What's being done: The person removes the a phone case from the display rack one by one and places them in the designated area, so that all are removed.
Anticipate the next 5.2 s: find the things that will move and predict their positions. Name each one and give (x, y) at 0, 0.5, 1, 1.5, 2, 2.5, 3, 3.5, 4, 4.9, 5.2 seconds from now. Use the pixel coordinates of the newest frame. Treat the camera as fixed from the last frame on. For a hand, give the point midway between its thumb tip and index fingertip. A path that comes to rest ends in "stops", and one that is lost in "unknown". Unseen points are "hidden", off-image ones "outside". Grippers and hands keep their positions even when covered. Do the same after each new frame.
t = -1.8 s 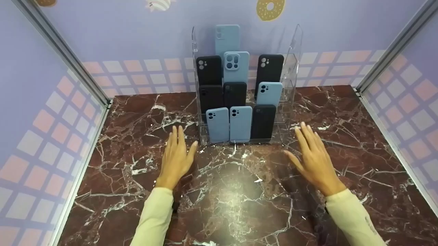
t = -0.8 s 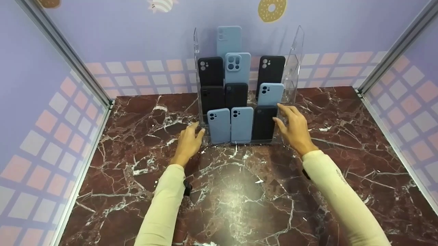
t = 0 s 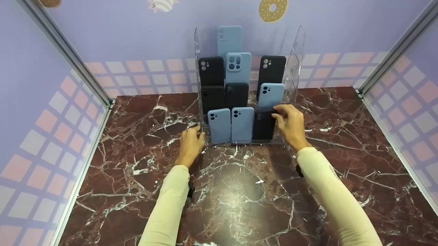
black phone case: (264, 124) (264, 124) (266, 117) (243, 144) (224, 168) (215, 174) stops
right hand: (271, 108) (273, 107) (278, 101) (252, 124) (230, 145) (221, 151) (219, 152) (220, 152) (223, 147) (248, 111) (251, 108)

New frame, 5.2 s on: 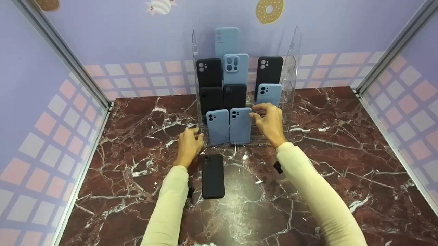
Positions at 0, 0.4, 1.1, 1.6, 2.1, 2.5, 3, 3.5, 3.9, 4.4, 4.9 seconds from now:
blue phone case: (240, 125) (240, 125) (240, 126) (245, 120) (248, 124) (248, 144) (243, 166) (238, 173) (236, 174) (232, 174) (224, 174)
right hand: (249, 108) (246, 107) (247, 108) (253, 103) (259, 107) (258, 125) (250, 145) (244, 150) (241, 151) (236, 151) (229, 151)

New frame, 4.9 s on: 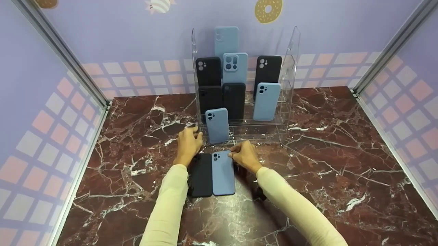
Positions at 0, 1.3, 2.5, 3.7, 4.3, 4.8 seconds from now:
blue phone case: (218, 125) (218, 125) (217, 126) (231, 121) (246, 148) (246, 163)
right hand: (228, 150) (226, 133) (222, 108) (240, 104) (255, 127) (253, 141)

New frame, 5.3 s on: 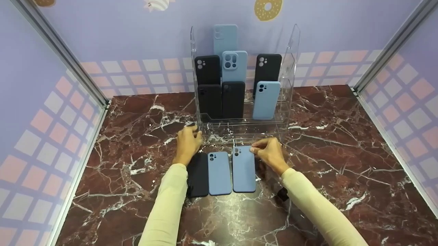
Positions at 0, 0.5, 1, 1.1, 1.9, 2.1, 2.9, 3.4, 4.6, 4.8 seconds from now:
right hand: (249, 145) (245, 146) (243, 146) (242, 146) (240, 146) (241, 145) (272, 100) (279, 83) stops

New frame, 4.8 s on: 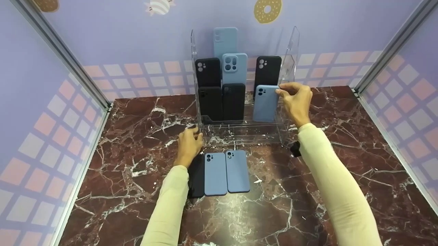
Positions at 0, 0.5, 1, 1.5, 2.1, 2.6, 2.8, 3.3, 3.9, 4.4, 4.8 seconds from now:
blue phone case: (266, 104) (267, 101) (269, 95) (275, 110) (271, 142) (265, 160) (264, 164) (262, 168) stops
right hand: (276, 85) (278, 83) (283, 79) (291, 93) (281, 122) (272, 138) (269, 141) (265, 145) (262, 146) (262, 147) (262, 142)

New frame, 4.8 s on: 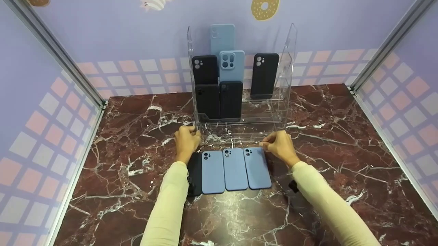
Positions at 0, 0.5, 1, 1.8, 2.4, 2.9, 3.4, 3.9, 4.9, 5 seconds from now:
black phone case: (231, 100) (231, 100) (231, 100) (232, 100) (232, 101) (238, 97) (246, 94) (266, 115) (282, 154) (283, 157)
right hand: (259, 140) (250, 117) (243, 88) (237, 82) (240, 85) (249, 81) (259, 78) (276, 94) (287, 132) (287, 134)

